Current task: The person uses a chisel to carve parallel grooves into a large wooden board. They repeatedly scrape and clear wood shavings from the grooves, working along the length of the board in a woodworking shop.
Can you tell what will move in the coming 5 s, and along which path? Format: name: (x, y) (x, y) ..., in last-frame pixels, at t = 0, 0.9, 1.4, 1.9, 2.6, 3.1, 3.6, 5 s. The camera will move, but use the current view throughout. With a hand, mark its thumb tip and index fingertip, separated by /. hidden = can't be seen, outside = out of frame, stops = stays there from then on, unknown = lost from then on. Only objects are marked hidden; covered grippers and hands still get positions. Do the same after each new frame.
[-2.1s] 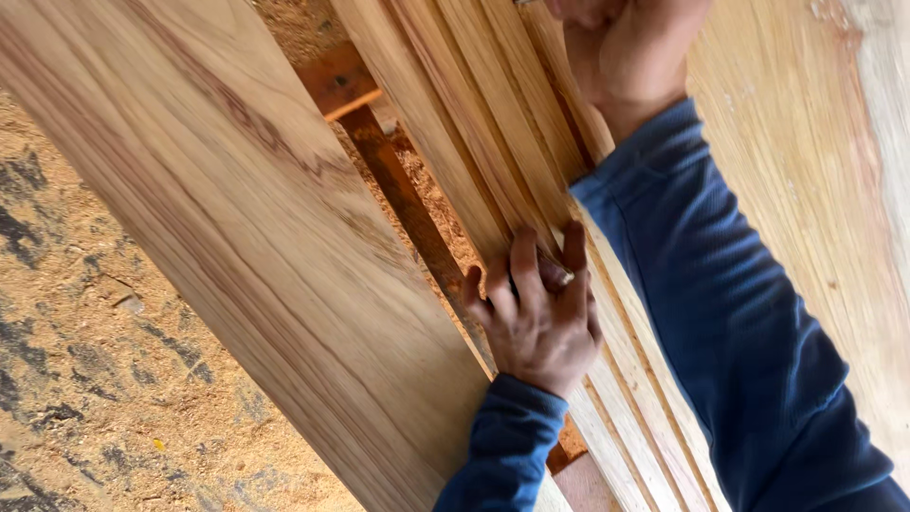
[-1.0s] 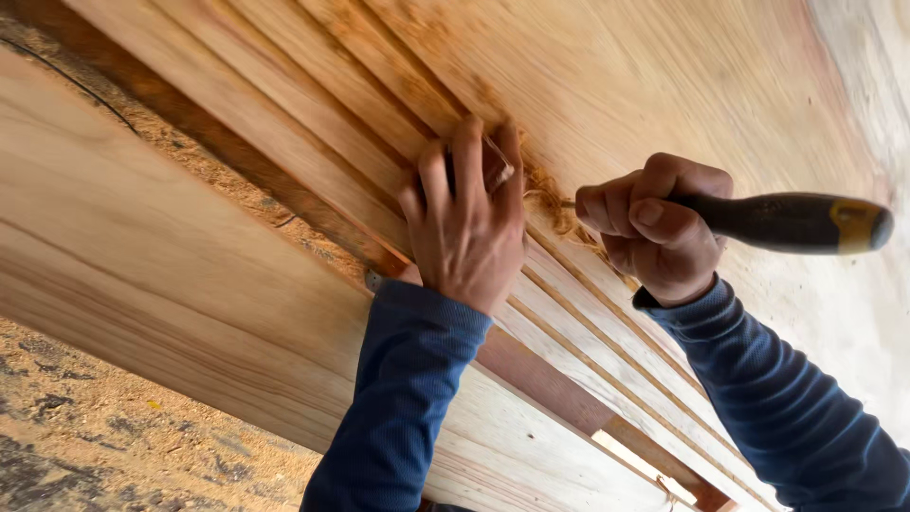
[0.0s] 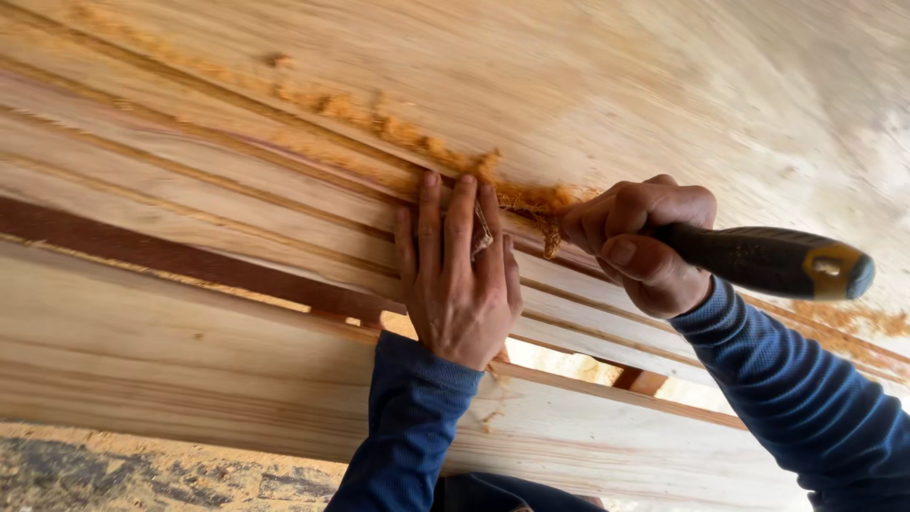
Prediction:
screwdriver with black and yellow handle: (704, 247) (854, 331) outside outside outside (894, 482) outside outside
folded piece of sandpaper: (481, 232) (537, 238) (615, 327) outside outside (885, 466) outside outside
left hand: (509, 238)/(487, 189) (556, 260)/(558, 224) (628, 324)/(634, 295) outside (771, 406)/(749, 367) (798, 465)/(826, 395) (834, 325)/(810, 250) outside
right hand: (617, 249)/(640, 262) (792, 318)/(810, 333) outside outside (853, 435)/(868, 413) (875, 465)/(870, 462) outside outside

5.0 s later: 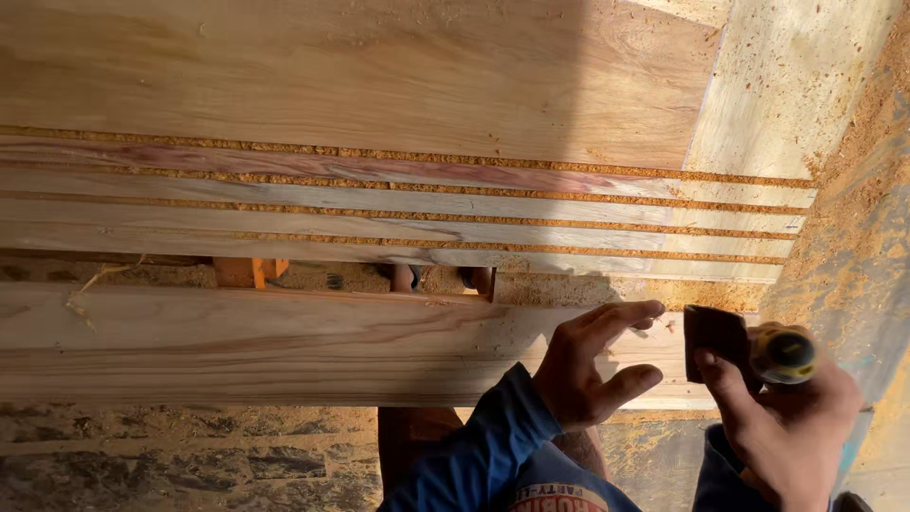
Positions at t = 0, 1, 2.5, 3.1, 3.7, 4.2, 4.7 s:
screwdriver with black and yellow handle: (779, 353) (345, 341) (344, 330) (237, 339) (204, 317) (177, 330) outside
folded piece of sandpaper: (715, 343) (646, 256) (415, 235) (278, 228) (328, 209) (180, 211) (155, 202)
left hand: (667, 382)/(655, 310) (387, 318)/(378, 310) (373, 305)/(354, 297) (245, 310)/(211, 295) (231, 291)/(175, 274) (186, 307)/(136, 291) outside
right hand: (710, 358)/(733, 353) (659, 257)/(663, 250) (412, 236)/(431, 234) (265, 227)/(280, 220) (338, 211)/(340, 203) (193, 214)/(169, 204) (154, 197)/(134, 186)

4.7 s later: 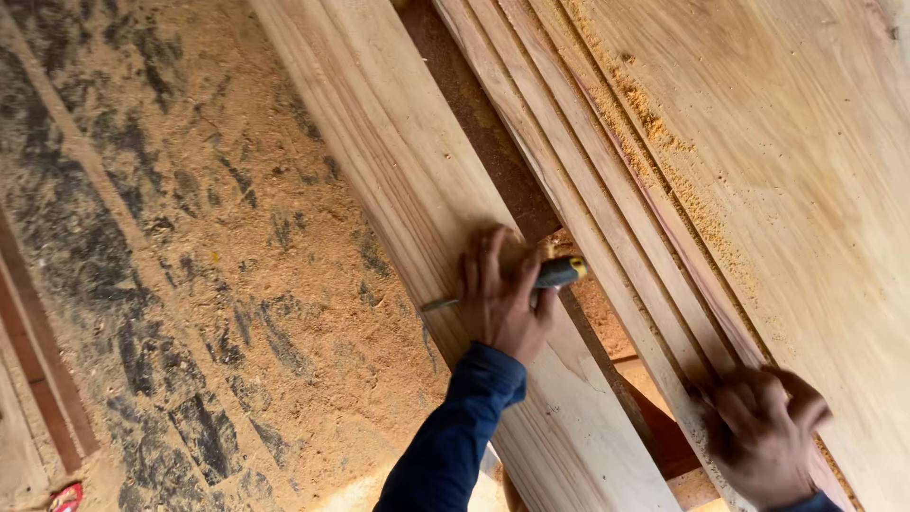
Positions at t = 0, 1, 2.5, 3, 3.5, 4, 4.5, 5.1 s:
screwdriver with black and yellow handle: (509, 287) (506, 266) (520, 274) (519, 276) (526, 276) (527, 275) (527, 273) (625, 390)
folded piece of sandpaper: (704, 402) (668, 358) (704, 383) (696, 395) (615, 229) (619, 232) (662, 294) outside
left hand: (559, 282)/(544, 242) (543, 258)/(528, 235) (558, 275)/(545, 257) (556, 278)/(544, 259) (559, 278)/(546, 258) (566, 281)/(552, 256) (563, 272)/(546, 259) (644, 375)/(641, 368)
right hand: (701, 396)/(708, 384) (657, 370)/(651, 339) (707, 389)/(725, 391) (721, 397)/(736, 417) (631, 231)/(647, 249) (634, 234)/(655, 247) (661, 289)/(676, 298) outside

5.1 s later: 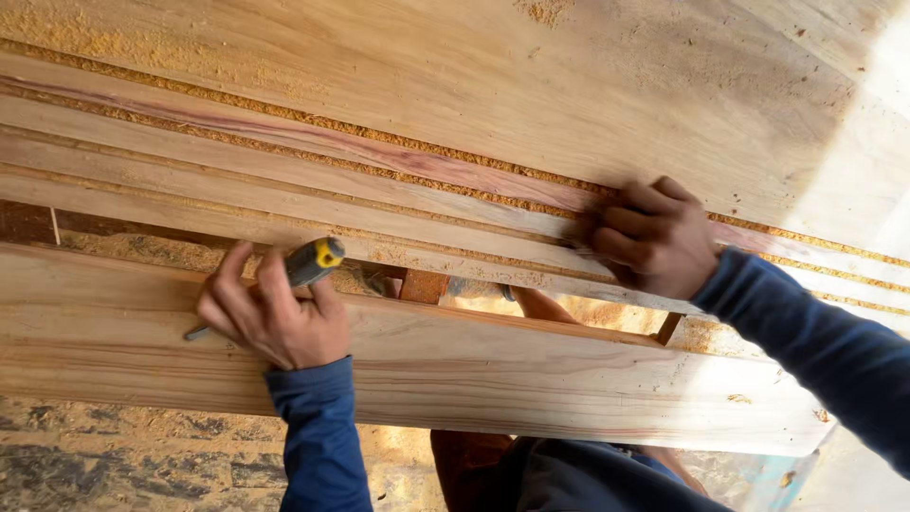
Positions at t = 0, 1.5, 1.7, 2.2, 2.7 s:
screwdriver with black and yellow handle: (277, 282) (292, 250) (303, 247) (293, 244) (272, 247)
folded piece of sandpaper: (583, 239) (603, 209) (528, 205) (411, 155) (353, 137)
left hand: (290, 246)/(271, 248) (339, 221)/(287, 202) (349, 221)/(294, 200) (328, 227)/(271, 220) (295, 224)/(243, 226)
right hand: (572, 234)/(587, 236) (617, 218)/(638, 219) (536, 201)/(547, 192) (418, 160)/(438, 157) (350, 146)/(348, 127)

